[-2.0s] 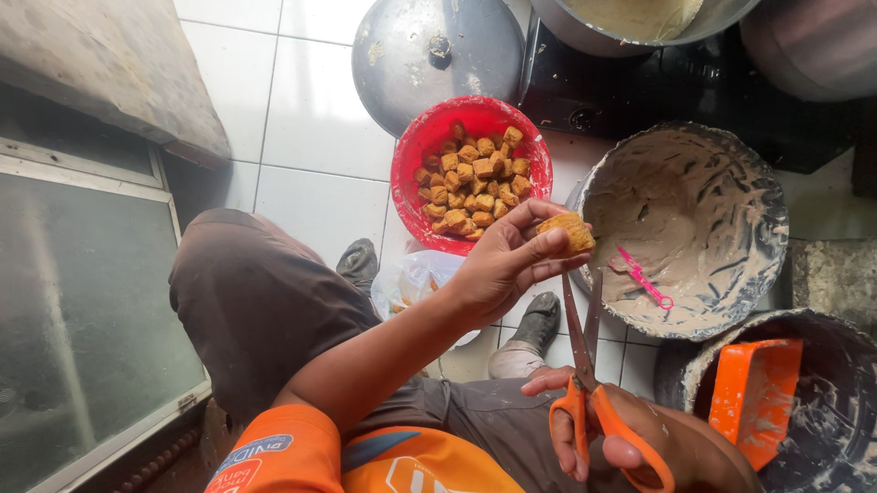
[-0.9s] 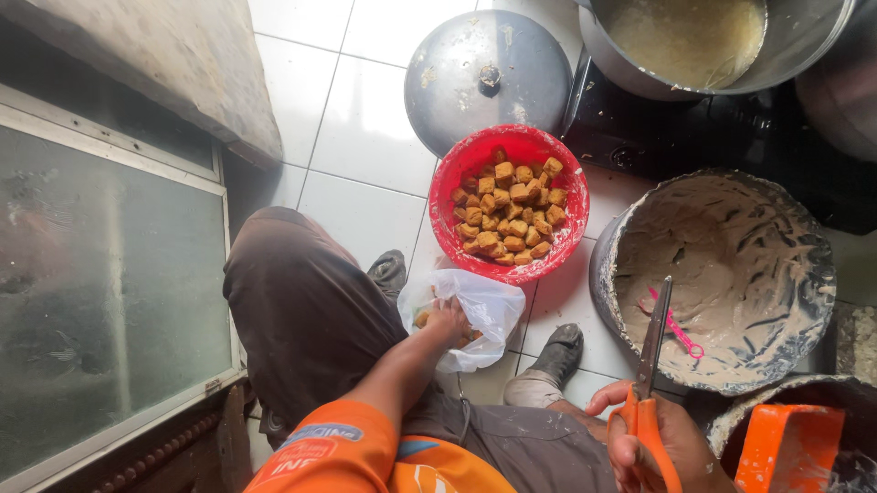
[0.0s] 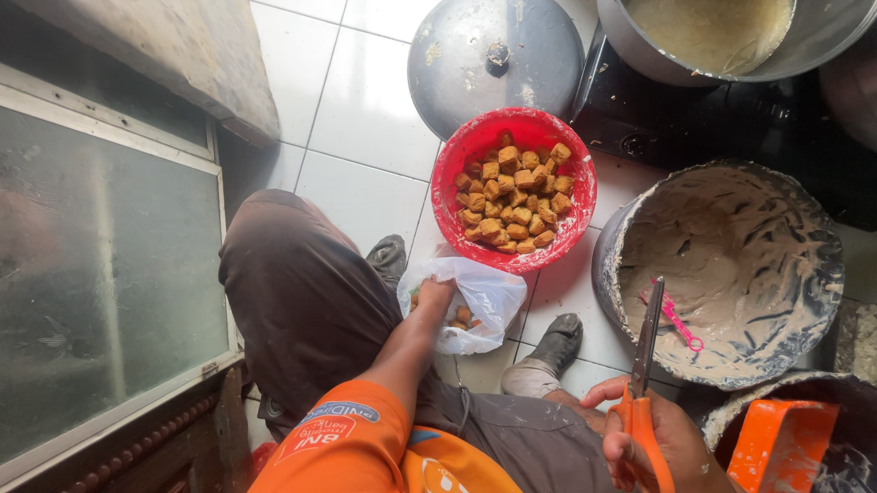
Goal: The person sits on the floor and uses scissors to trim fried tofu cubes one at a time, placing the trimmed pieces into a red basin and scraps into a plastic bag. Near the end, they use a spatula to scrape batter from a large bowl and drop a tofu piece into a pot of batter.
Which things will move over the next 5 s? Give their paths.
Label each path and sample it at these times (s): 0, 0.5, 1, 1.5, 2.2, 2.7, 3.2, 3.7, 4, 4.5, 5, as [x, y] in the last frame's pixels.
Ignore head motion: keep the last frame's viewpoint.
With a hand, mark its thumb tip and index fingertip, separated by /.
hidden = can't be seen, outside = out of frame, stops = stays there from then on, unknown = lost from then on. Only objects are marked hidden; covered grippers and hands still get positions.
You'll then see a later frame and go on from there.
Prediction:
orange-handled scissors: [637, 394] [638, 396] [635, 395] [637, 397] [634, 436] [634, 433] [645, 425] [669, 380] [645, 388] [621, 409] [663, 392]
fried tofu cube: hidden hidden hidden hidden [647, 255] [645, 255] [659, 325] [594, 252] hidden hidden hidden
fried tofu cube: hidden hidden hidden hidden [598, 280] [601, 292] [605, 326] [561, 267] [580, 235] [622, 274] [551, 191]
left hand: [453, 282]/[462, 269] [463, 301]/[469, 286] [445, 300]/[446, 296] [464, 294]/[461, 290] [626, 253]/[646, 252] [625, 256]/[650, 236] [650, 330]/[656, 315] [586, 258]/[594, 250] [566, 226]/[586, 215] [616, 274]/[642, 240] [567, 224]/[533, 158]
right hand: [619, 438]/[593, 402] [616, 436]/[595, 401] [604, 442]/[591, 400] [606, 443]/[592, 400] outside/[566, 436] outside/[564, 436] outside/[582, 414] [621, 405]/[619, 388] [630, 443]/[593, 397] outside/[556, 407] [642, 436]/[618, 417]

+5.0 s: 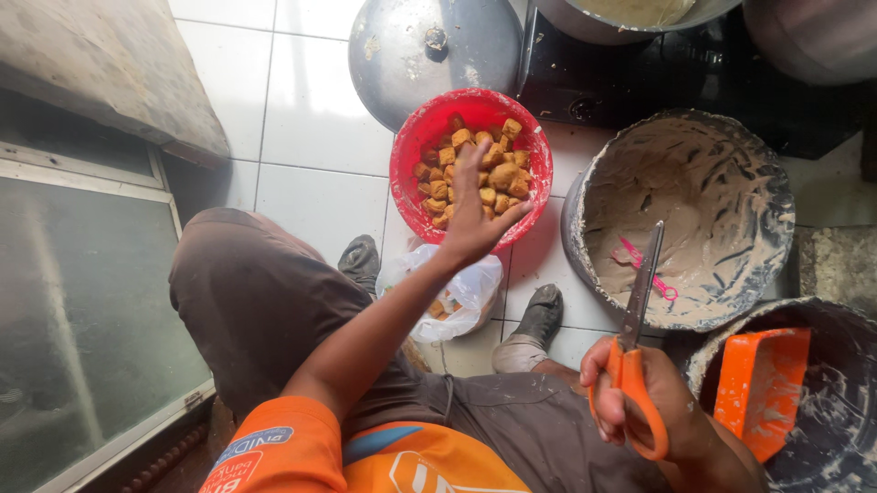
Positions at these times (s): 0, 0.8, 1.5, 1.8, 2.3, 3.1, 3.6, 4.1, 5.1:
orange-handled scissors: [626, 348] [603, 339] [596, 340] [661, 341] [624, 341] [554, 342] [566, 350] [606, 353] [564, 340]
fried tofu cube: hidden hidden hidden hidden hidden [557, 215] [561, 265] hidden hidden
left hand: [523, 206]/[483, 147] [428, 284]/[426, 262] [430, 279]/[425, 264] [433, 287]/[426, 274] [553, 186]/[547, 172] [543, 213]/[569, 218] [551, 272]/[570, 264] [439, 306]/[433, 299] [481, 286]/[484, 278]
right hand: [611, 390]/[591, 376] [583, 382]/[570, 364] [570, 382]/[565, 353] [619, 325]/[617, 304] [665, 298]/[649, 280] [605, 415]/[504, 342] [544, 392]/[531, 361] [586, 398]/[565, 363] [541, 385]/[542, 328]

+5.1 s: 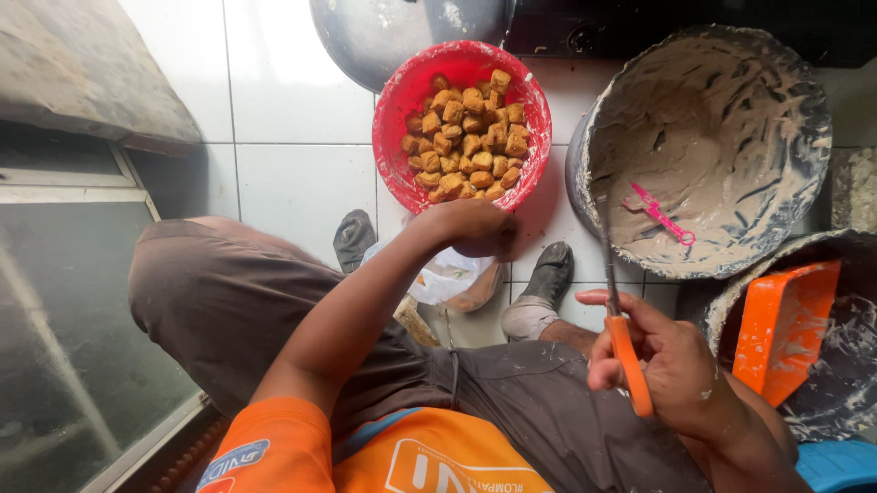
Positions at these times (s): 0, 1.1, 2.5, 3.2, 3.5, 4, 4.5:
orange-handled scissors: [614, 315] [611, 347] [653, 315] [650, 306] [651, 306] [630, 319] [618, 343]
fried tofu cube: hidden hidden hidden hidden hidden [579, 167] [605, 208]
fried tofu cube: hidden hidden hidden hidden hidden [533, 183] [557, 226]
left hand: [504, 254]/[507, 243] [602, 278]/[615, 255] [434, 263]/[430, 245] [431, 271]/[427, 262] [442, 289]/[446, 279] [563, 176]/[581, 155] [589, 221]/[604, 203]
right hand: [590, 371]/[584, 301] [617, 408]/[562, 355] [619, 364]/[605, 321] [615, 353]/[608, 314] [622, 348]/[611, 312] [643, 388]/[579, 326] [677, 418]/[561, 342]

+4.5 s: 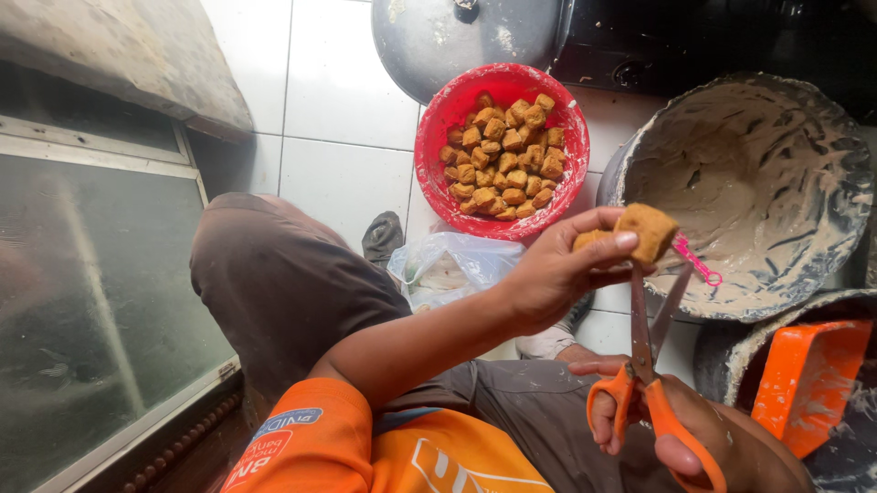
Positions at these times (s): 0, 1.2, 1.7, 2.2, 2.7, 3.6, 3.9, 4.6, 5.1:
orange-handled scissors: [643, 373] [632, 361] [655, 352] [667, 346] [661, 349] [653, 351] [659, 349] [645, 374] [653, 379]
fried tofu cube: [593, 245] [614, 216] [650, 291] hidden hidden hidden hidden hidden hidden
left hand: [629, 244]/[644, 229] [593, 200]/[627, 198] [644, 303]/[650, 272] [506, 255]/[496, 249] [514, 286]/[518, 250] [531, 270]/[527, 252] [502, 311]/[493, 298] [624, 222]/[656, 214] [631, 245]/[654, 236]
right hand: [702, 456]/[581, 366] [667, 430]/[574, 356] [634, 404]/[611, 374] [646, 388]/[623, 358] [634, 401]/[620, 361] [627, 403]/[616, 362] [630, 397]/[621, 358] [695, 457]/[575, 365] [687, 453]/[591, 376]

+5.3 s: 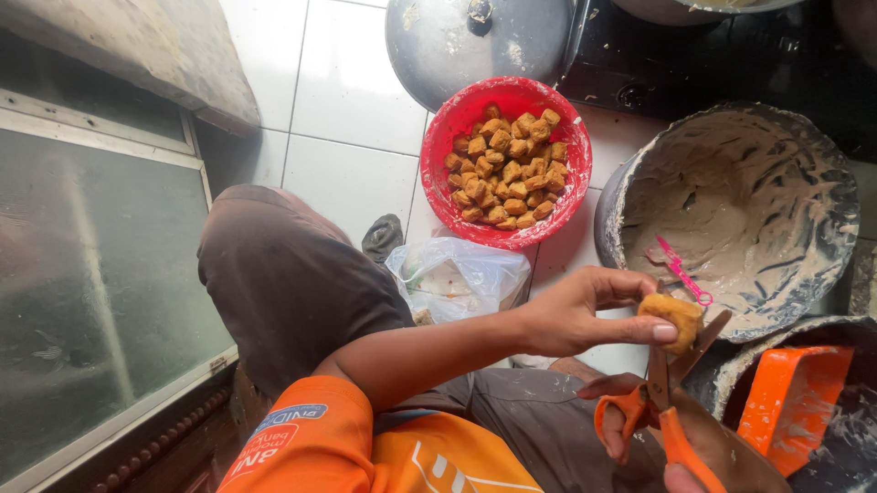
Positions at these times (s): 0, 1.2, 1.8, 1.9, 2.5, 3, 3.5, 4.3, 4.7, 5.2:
orange-handled scissors: [660, 397] [656, 373] [647, 371] [647, 370] [648, 363] [643, 391] [659, 403] [702, 345] [739, 358] [643, 398]
fried tofu cube: hidden hidden hidden hidden hidden [641, 221] [673, 315] hidden hidden hidden
fried tofu cube: hidden hidden hidden hidden hidden [587, 272] [605, 357] [631, 307] [664, 306] [638, 263]
left hand: [659, 326]/[661, 323] [483, 279]/[468, 268] [521, 275]/[517, 277] [521, 275]/[522, 280] [537, 313]/[521, 308] [626, 213]/[654, 234] [660, 308]/[689, 312] [624, 285]/[652, 256] [660, 314]/[674, 302] [632, 289]/[645, 283]
right hand: [669, 463]/[597, 390] [630, 426]/[615, 382] [623, 415]/[609, 381] [621, 414]/[609, 379] [616, 407]/[610, 369] [679, 466]/[586, 394] [688, 481]/[587, 396] [644, 361]/[659, 344] [683, 379]/[665, 358] [688, 462]/[585, 402]

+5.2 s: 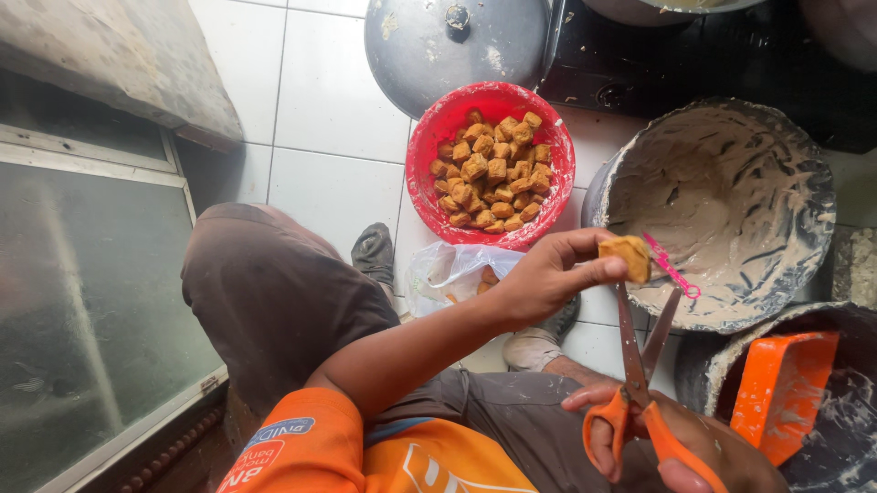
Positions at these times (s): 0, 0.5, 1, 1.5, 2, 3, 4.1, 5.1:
orange-handled scissors: [637, 392] [698, 358] [671, 353] [665, 357] [660, 353] [646, 380] [675, 352] [670, 366]
fried tofu cube: [625, 257] [539, 153] hidden hidden hidden hidden hidden hidden
left hand: [621, 283]/[633, 277] [550, 200]/[536, 183] [488, 298]/[498, 264] [507, 285]/[502, 256] [491, 328]/[490, 322] [621, 210]/[650, 215] [566, 216]/[554, 204] [492, 310]/[518, 298]
right hand: [685, 453]/[580, 399] [679, 395]/[645, 374] [657, 405]/[625, 372] [649, 402]/[622, 371] [642, 397]/[619, 366] [681, 475]/[581, 374] [656, 395]/[632, 367] [637, 422]/[628, 380]

